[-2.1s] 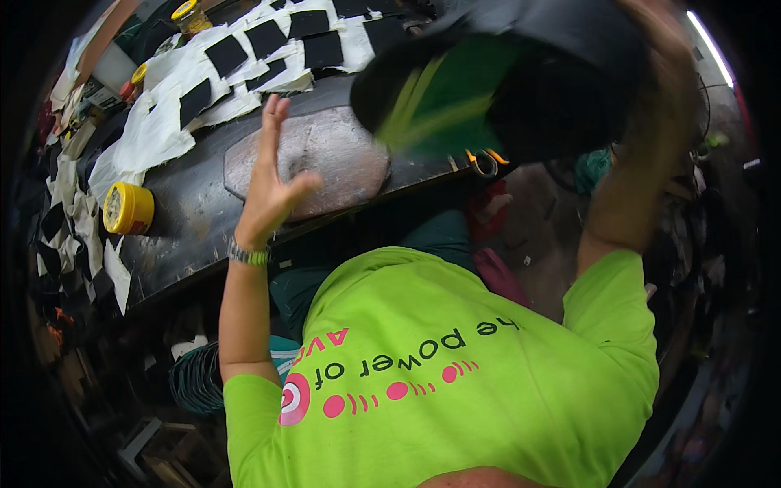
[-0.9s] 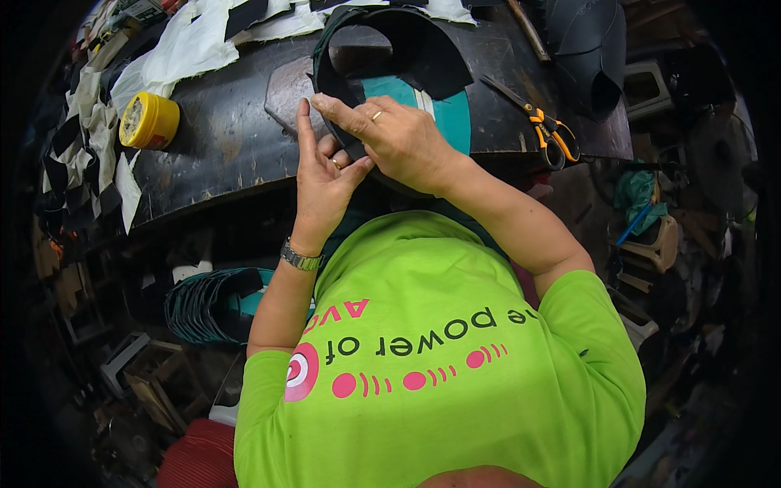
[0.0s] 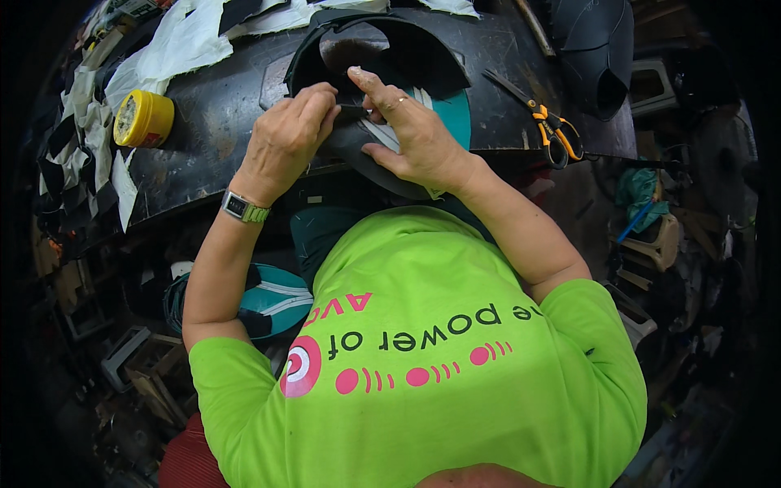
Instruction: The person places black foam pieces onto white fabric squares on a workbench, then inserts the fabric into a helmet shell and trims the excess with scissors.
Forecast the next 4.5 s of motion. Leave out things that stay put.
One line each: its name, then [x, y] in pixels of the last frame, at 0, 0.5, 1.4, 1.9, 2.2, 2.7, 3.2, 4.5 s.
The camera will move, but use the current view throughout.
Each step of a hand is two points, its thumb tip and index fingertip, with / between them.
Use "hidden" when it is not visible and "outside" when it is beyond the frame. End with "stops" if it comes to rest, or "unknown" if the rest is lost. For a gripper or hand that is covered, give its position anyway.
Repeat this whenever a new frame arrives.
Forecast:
black shoe-upper shell with teal lining: [381, 98] [379, 98] [385, 86] [385, 86] [393, 91] [400, 91] [409, 97] [390, 104]
left hand: [331, 113]/[329, 103] [336, 127]/[343, 105] [284, 108]/[276, 53] [348, 110]/[363, 72] [415, 41]/[451, 26] [400, 49]/[401, 48] [378, 99]/[397, 53] [279, 45]/[264, 14]
right hand: [369, 145]/[356, 66] [372, 136]/[365, 58] [562, 139]/[561, 102] [562, 143]/[555, 104] [550, 125]/[554, 80] [452, 73]/[474, 24] [470, 84]/[511, 34] outside

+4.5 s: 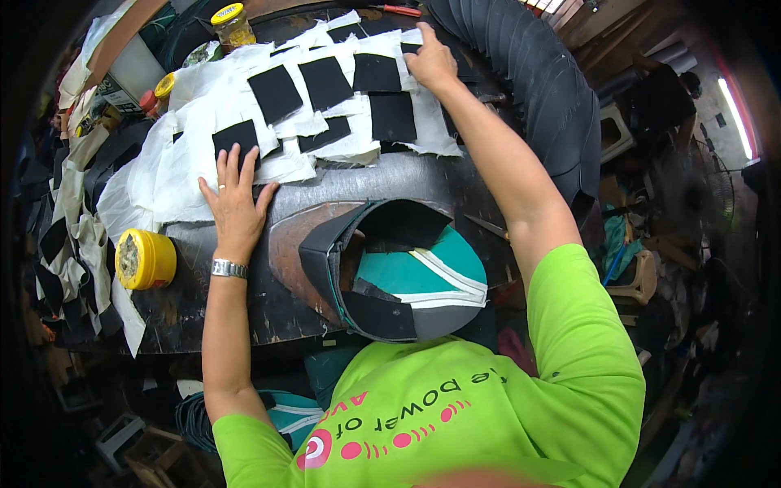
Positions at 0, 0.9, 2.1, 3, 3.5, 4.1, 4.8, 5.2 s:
black shoe-upper shell with teal lining: [390, 268] [390, 268] [390, 268] [390, 268] [389, 282] [373, 242] stops
black foam piece with white fabric: [417, 61] [414, 64] [429, 81] [500, 92] [549, 236] [395, 349] [398, 309] [390, 297]
left hand: [270, 182]/[253, 147] [272, 183]/[259, 153] [280, 179]/[269, 149] [301, 199]/[266, 151] [342, 226]/[339, 181] [361, 365]/[360, 341] [372, 331]/[378, 315] [355, 303]/[362, 288]
right hand: [405, 56]/[420, 26] [390, 57]/[397, 25] [420, 43]/[438, 11] [550, 92]/[580, 62] [635, 216]/[670, 159] [448, 343]/[448, 242] [437, 287]/[414, 265] [423, 269]/[402, 241]

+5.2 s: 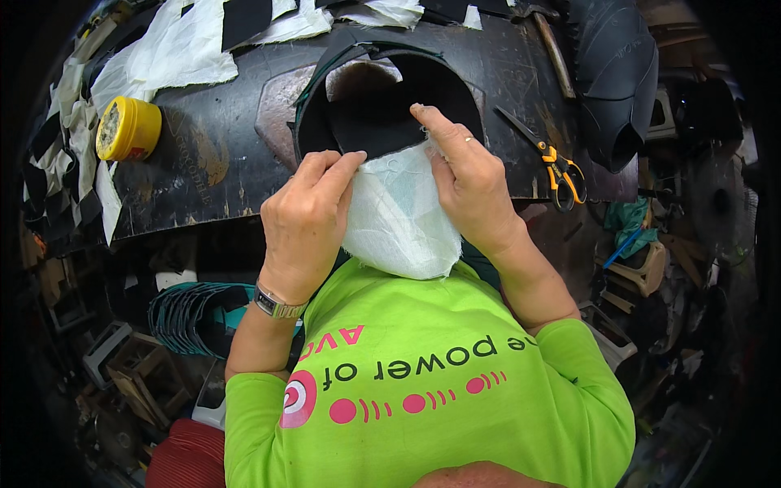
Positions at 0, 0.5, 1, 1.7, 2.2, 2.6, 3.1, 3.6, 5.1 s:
black shoe-upper shell with teal lining: [384, 104] [386, 106] [381, 105] [386, 112] [386, 110] [385, 105] [386, 102] [388, 103] [226, 193]
black foam piece with white fabric: [393, 173] [392, 172] [388, 169] [391, 175] [394, 170] [392, 170] [393, 167] [397, 167] [255, 304]
left hand: [348, 175]/[360, 156] [348, 181]/[362, 160] [346, 169]/[354, 150] [351, 173]/[352, 155] [346, 175]/[350, 157] [347, 174]/[350, 158] [346, 173]/[350, 157] [359, 184]/[348, 165] [281, 180]/[251, 159]
right hand: [439, 151]/[419, 106] [440, 151]/[426, 111] [436, 146]/[430, 98] [415, 172]/[392, 139] [431, 149]/[436, 98] [431, 148]/[443, 96] [433, 147]/[436, 92] [427, 142]/[454, 78] [289, 303]/[264, 169]

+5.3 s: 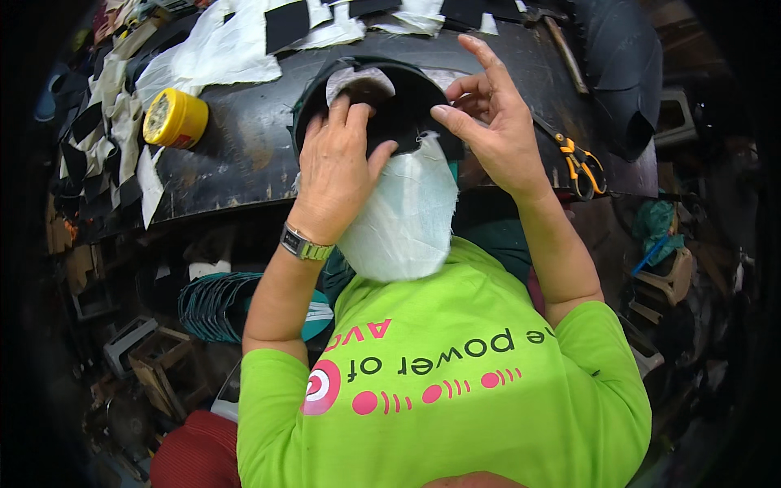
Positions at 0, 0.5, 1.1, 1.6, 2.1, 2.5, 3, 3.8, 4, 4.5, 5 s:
black shoe-upper shell with teal lining: [381, 122] [386, 123] [386, 123] [386, 123] [387, 109] [392, 107] [389, 110] [395, 107] [336, 130] [274, 181] [363, 128]
black foam piece with white fabric: [397, 177] [394, 171] [400, 183] [401, 193] [395, 171] [400, 171] [400, 172] [418, 168] [316, 228] [286, 311] [400, 189]
left hand: [382, 138]/[367, 113] [380, 122]/[381, 103] [378, 152]/[359, 97] [356, 197]/[362, 168] [351, 170]/[361, 151] [356, 172]/[367, 152] [351, 168]/[358, 150] [409, 140]/[405, 107] [333, 145]/[343, 112] [312, 212]/[274, 177] [383, 157]/[382, 120]
right hand: [432, 114]/[459, 40] [462, 115]/[462, 46] [445, 184]/[466, 85] [437, 169]/[421, 103] [425, 140]/[414, 81] [430, 139]/[421, 81] [427, 136]/[425, 80] [448, 133]/[477, 75] [377, 227]/[382, 111] [309, 293]/[252, 267] [417, 149]/[453, 61]

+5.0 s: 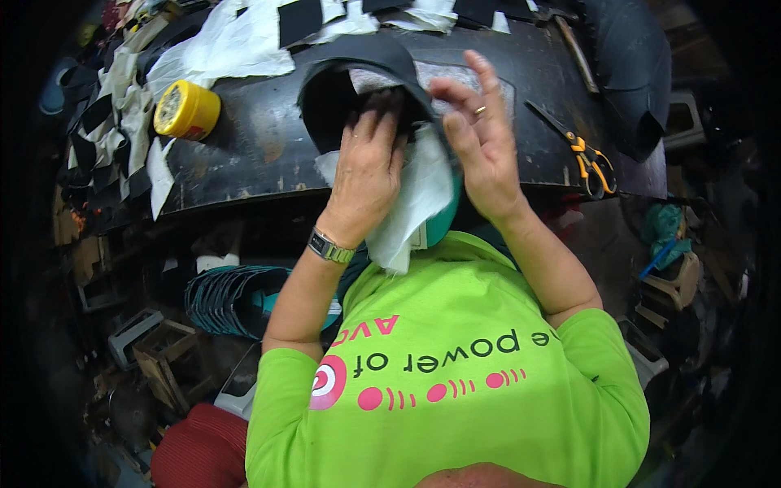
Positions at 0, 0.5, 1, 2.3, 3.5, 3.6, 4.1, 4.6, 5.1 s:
black shoe-upper shell with teal lining: [376, 122] [378, 120] [400, 118] [400, 116] [403, 122] [403, 123] [383, 124] [382, 131] [382, 131]
black foam piece with white fabric: [412, 183] [350, 183] [391, 163] [391, 165] [393, 165] [393, 165] [347, 158] [335, 156] [342, 153]
orange and black scissors: [580, 148] [580, 148] [580, 148] [580, 148] [578, 146] [579, 147] [582, 156] [497, 218] [503, 210]
left hand: [396, 151]/[395, 114] [365, 103]/[366, 100] [365, 97]/[378, 76] [453, 175]/[425, 147] [395, 159]/[397, 122] [394, 159]/[404, 119] [379, 170]/[401, 141] [372, 153]/[387, 145] [406, 167]/[407, 153]
right hand: [431, 142]/[467, 57] [438, 178]/[388, 144] [484, 141]/[446, 77] [474, 141]/[486, 82] [591, 172]/[588, 132] [593, 175]/[593, 133] [600, 198]/[594, 143] [549, 238]/[494, 215] [557, 211]/[506, 207]

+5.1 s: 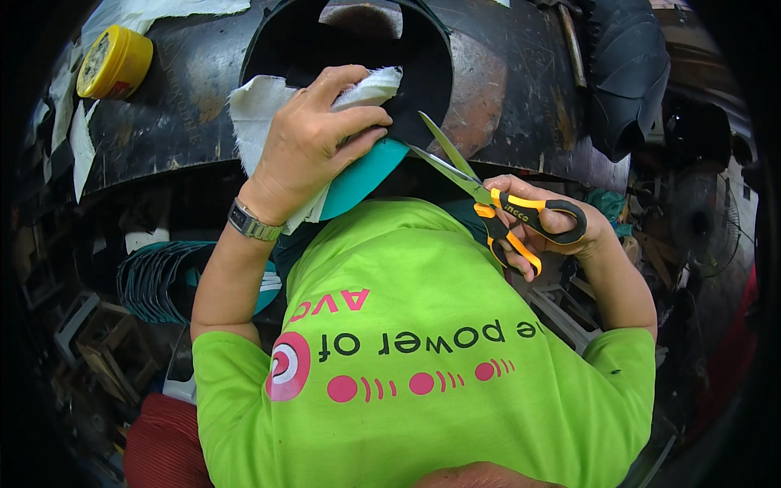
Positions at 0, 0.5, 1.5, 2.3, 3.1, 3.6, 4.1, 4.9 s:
black foam piece with white fabric: [299, 112] [298, 114] [301, 117] [303, 115] [304, 115] [308, 115] [315, 117] [322, 120]
orange and black scissors: [491, 200] [484, 187] [473, 186] [472, 181] [469, 175] [464, 168] [461, 173] [457, 177]
left hand: [375, 134]/[380, 119] [372, 132]/[378, 119] [346, 113]/[367, 74] [344, 112]/[368, 74] [362, 120]/[372, 77] [353, 122]/[371, 73] [347, 119]/[370, 73] [353, 129]/[371, 68]
right hand: [554, 214]/[482, 190] [545, 198]/[477, 180] [509, 207]/[480, 176] [513, 182]/[470, 173] [523, 171]/[464, 170] [518, 165]/[462, 168] [480, 213]/[463, 162] [474, 222]/[469, 163]

